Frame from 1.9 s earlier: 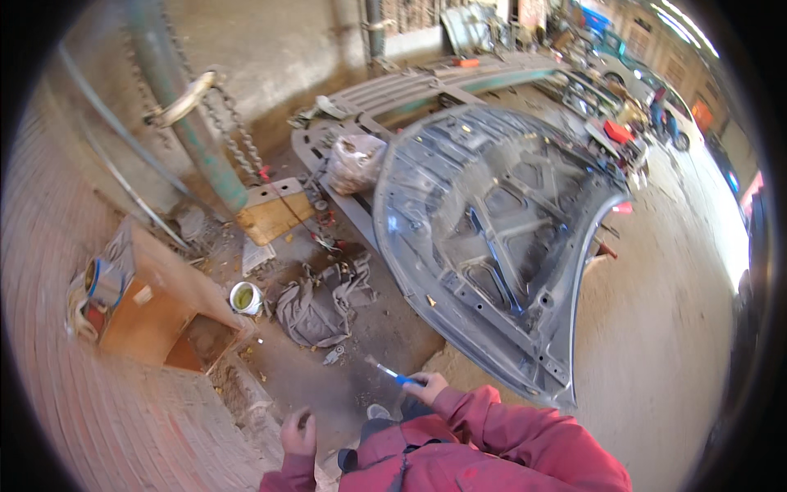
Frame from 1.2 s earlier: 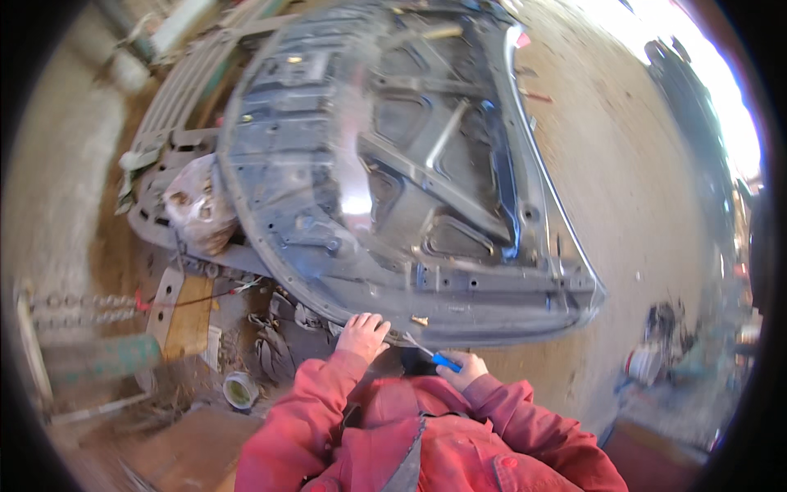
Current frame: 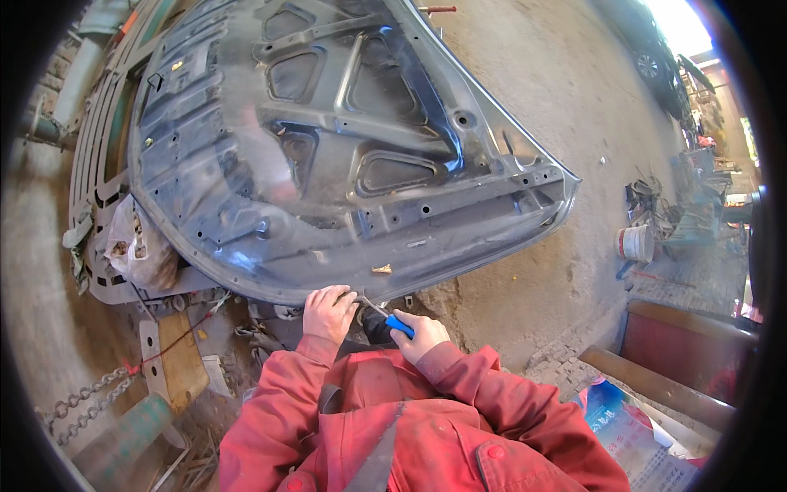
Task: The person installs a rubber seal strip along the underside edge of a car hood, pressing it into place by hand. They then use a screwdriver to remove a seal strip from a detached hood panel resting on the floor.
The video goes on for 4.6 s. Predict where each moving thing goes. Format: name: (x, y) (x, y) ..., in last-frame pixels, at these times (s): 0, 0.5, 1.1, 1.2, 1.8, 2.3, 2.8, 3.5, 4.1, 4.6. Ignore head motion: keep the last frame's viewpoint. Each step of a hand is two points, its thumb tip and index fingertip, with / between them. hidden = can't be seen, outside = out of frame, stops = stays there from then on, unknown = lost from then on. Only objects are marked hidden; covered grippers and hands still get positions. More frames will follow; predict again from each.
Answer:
blue-handled pry screwdriver: (387, 319) (385, 315) (389, 315) (389, 315) (396, 292) (331, 300) (329, 309) (337, 314) (332, 307) (346, 315)
left hand: (356, 304)/(354, 295) (354, 295)/(347, 290) (352, 296)/(344, 292) (352, 298)/(345, 294) (334, 322)/(335, 313) (313, 338)/(304, 325) (314, 345)/(301, 326) (306, 342)/(292, 320) (298, 330)/(294, 317) (240, 323)/(241, 319)
right hand: (394, 333)/(396, 313) (388, 328)/(389, 325) (391, 324)/(394, 322) (391, 323)/(395, 321) (383, 309)/(390, 311) (321, 337)/(324, 327) (323, 342)/(321, 336) (320, 345)/(324, 341) (314, 341)/(317, 334) (350, 329)/(351, 311)

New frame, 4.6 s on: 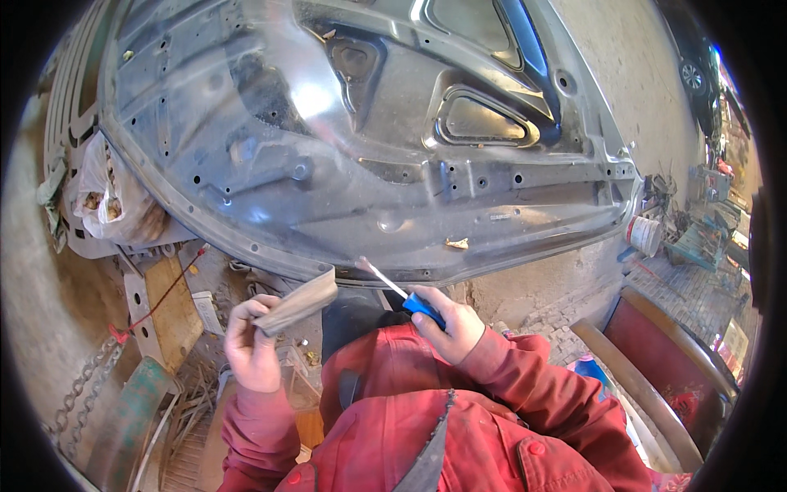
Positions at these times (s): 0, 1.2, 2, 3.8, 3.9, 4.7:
blue-handled pry screwdriver: (407, 298) (377, 306) (375, 304) (354, 282) (355, 282) (356, 276)
long gray rubber seal strip: (289, 271) (284, 263) (284, 264) (238, 233) (239, 233) (243, 237)
left hand: (274, 326)/(270, 313) (312, 265)/(313, 277) (319, 271)/(320, 276) (319, 268)/(323, 254) stops
right hand: (415, 320)/(412, 292) (375, 314)/(380, 308) (369, 311)/(377, 309) (351, 287)/(358, 291) (349, 286)/(357, 291) (347, 280)/(357, 286)

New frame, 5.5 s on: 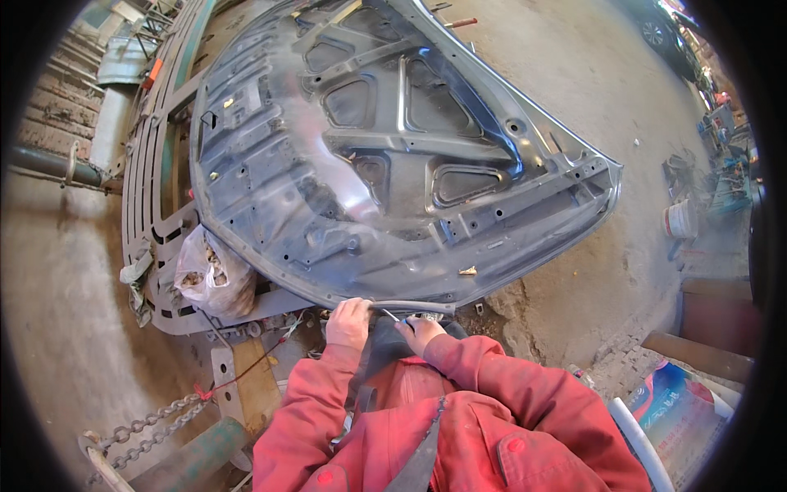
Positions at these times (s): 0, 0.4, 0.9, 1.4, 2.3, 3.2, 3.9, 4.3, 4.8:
blue-handled pry screwdriver: (400, 321) (409, 327) (384, 333) (360, 333) (353, 336) (350, 330) (358, 332) (344, 329) (305, 317)
long gray rubber seal strip: (317, 294) (339, 280) (305, 277) (286, 281) (284, 276) (288, 280) (310, 266) (304, 264) (287, 281)
left hand: (370, 312)/(369, 302) (339, 283)/(345, 284) (306, 278)/(309, 276) (344, 314)/(339, 293) (331, 302)/(329, 295) (323, 306)/(326, 295) (308, 256)/(310, 255) (309, 258)/(318, 254) (288, 292)/(293, 271)
right hand: (398, 323)/(405, 328) (408, 331)/(415, 335) (387, 338)/(392, 337) (357, 335)/(362, 342) (350, 338)/(349, 345) (346, 332)/(352, 331) (354, 338)/(357, 340) (339, 333)/(345, 335) (299, 319)/(307, 326)

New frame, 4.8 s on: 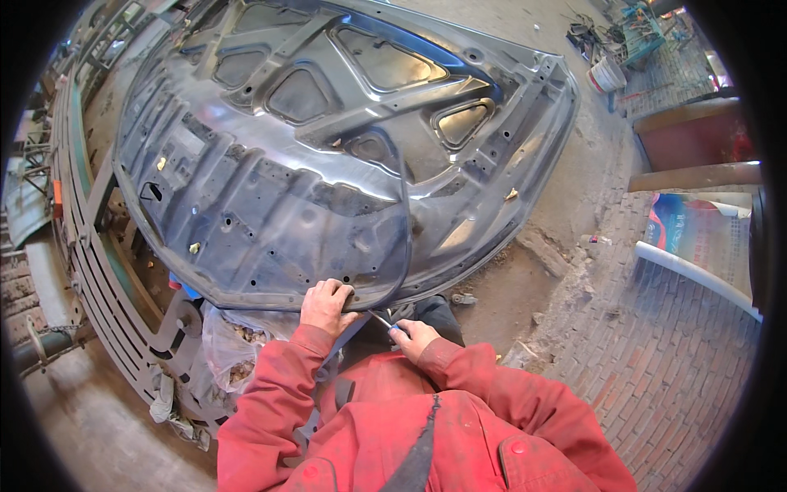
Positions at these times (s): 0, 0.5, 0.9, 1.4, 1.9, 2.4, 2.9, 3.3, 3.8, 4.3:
blue-handled pry screwdriver: (391, 326) (387, 323) (383, 322) (386, 317) (379, 312) (383, 315) (381, 312) (378, 309) (390, 311) (394, 313)
long gray rubber seal strip: (350, 304) (339, 298) (338, 297) (334, 298) (331, 297) (328, 297) (324, 297) (319, 299) (330, 274) (319, 272)
left hand: (358, 315)/(351, 291) (358, 304)/(356, 296) (359, 306)/(356, 297) (358, 304)/(356, 296) (359, 304)/(355, 298) (360, 303)/(356, 297) (359, 303)/(357, 296) (355, 304)/(352, 298) (333, 269)/(334, 264) (324, 278)/(332, 270)
right hand: (390, 330)/(395, 333) (385, 328)/(389, 329) (382, 326)/(386, 328) (383, 321)/(388, 321) (376, 317)/(382, 330) (380, 323)/(386, 322) (379, 318)/(384, 325) (377, 311)/(382, 309) (391, 312)/(392, 321) (395, 315)/(397, 328)

